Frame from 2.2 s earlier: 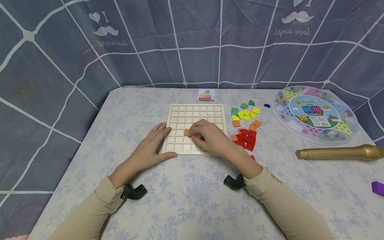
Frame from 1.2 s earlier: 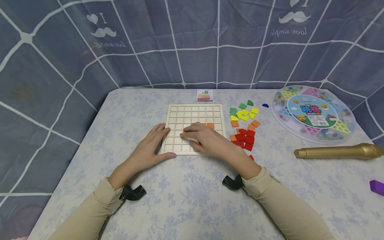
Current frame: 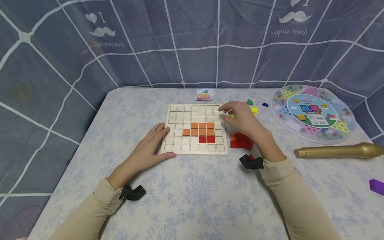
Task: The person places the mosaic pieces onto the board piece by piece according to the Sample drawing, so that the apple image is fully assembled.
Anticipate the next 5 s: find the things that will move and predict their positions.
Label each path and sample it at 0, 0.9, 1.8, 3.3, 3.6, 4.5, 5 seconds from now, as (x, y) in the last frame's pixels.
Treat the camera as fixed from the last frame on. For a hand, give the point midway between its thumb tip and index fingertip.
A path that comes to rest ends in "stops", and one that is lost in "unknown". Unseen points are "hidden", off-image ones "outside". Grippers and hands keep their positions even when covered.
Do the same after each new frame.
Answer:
yellow tile: hidden (238, 115) (219, 115) (210, 119) stops
right hand: (219, 114) (235, 113) (218, 112) (231, 109) (233, 111) (235, 113) (229, 106)

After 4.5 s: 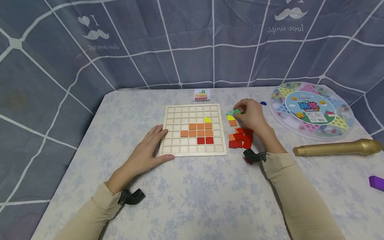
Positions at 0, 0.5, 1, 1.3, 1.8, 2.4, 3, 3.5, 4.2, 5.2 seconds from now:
green square tile: (236, 112) (229, 108) (201, 107) stops
orange square tile: (254, 122) (254, 122) (254, 122) (254, 122) (254, 122) (253, 122) (253, 122) (253, 121) (211, 119) (185, 124)
right hand: (233, 112) (227, 106) (199, 103) (197, 105) (199, 109) (231, 111) (252, 121) (250, 121) (209, 117) (182, 122)

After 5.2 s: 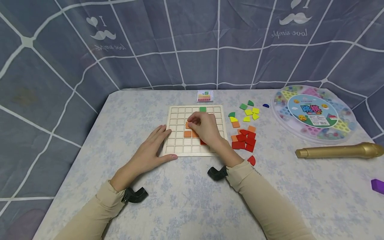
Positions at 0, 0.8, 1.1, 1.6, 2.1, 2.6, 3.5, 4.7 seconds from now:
orange square tile: (236, 125) (236, 125) (236, 125) (235, 124) (235, 124) (235, 124) (189, 125) (180, 128)
right hand: (185, 123) (186, 129) (195, 125) (222, 119) (234, 122) (233, 122) (185, 125) (191, 128)

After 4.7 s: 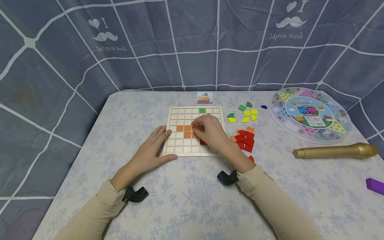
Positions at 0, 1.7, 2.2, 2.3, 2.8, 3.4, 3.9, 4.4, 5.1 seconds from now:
red quarter-circle tile: (242, 133) (244, 132) (245, 131) (245, 131) (237, 136) (214, 146) stops
right hand: (190, 128) (239, 131) (240, 132) (241, 132) (232, 132) (213, 142) (212, 145) (213, 148) (238, 128)

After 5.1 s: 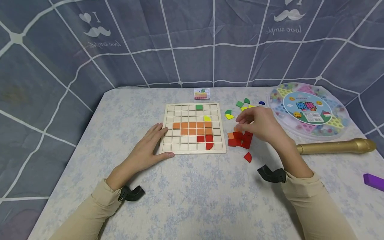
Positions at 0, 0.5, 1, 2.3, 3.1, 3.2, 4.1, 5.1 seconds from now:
red square tile: (238, 135) (237, 134) (234, 131) (201, 146) stops
orange square tile: (249, 126) (249, 126) (249, 126) (249, 126) hidden hidden (249, 126) (216, 118)
right hand: (235, 126) (236, 134) (234, 133) (201, 147) (223, 129) (229, 128) (245, 126) (216, 116)

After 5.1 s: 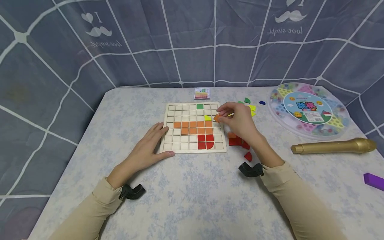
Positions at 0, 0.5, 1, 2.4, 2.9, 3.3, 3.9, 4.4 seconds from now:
orange square tile: (217, 118) (192, 126) (183, 128) (176, 132) stops
right hand: (216, 116) (190, 121) (181, 125) (174, 130) (182, 125) (218, 125) (233, 131) (236, 131)

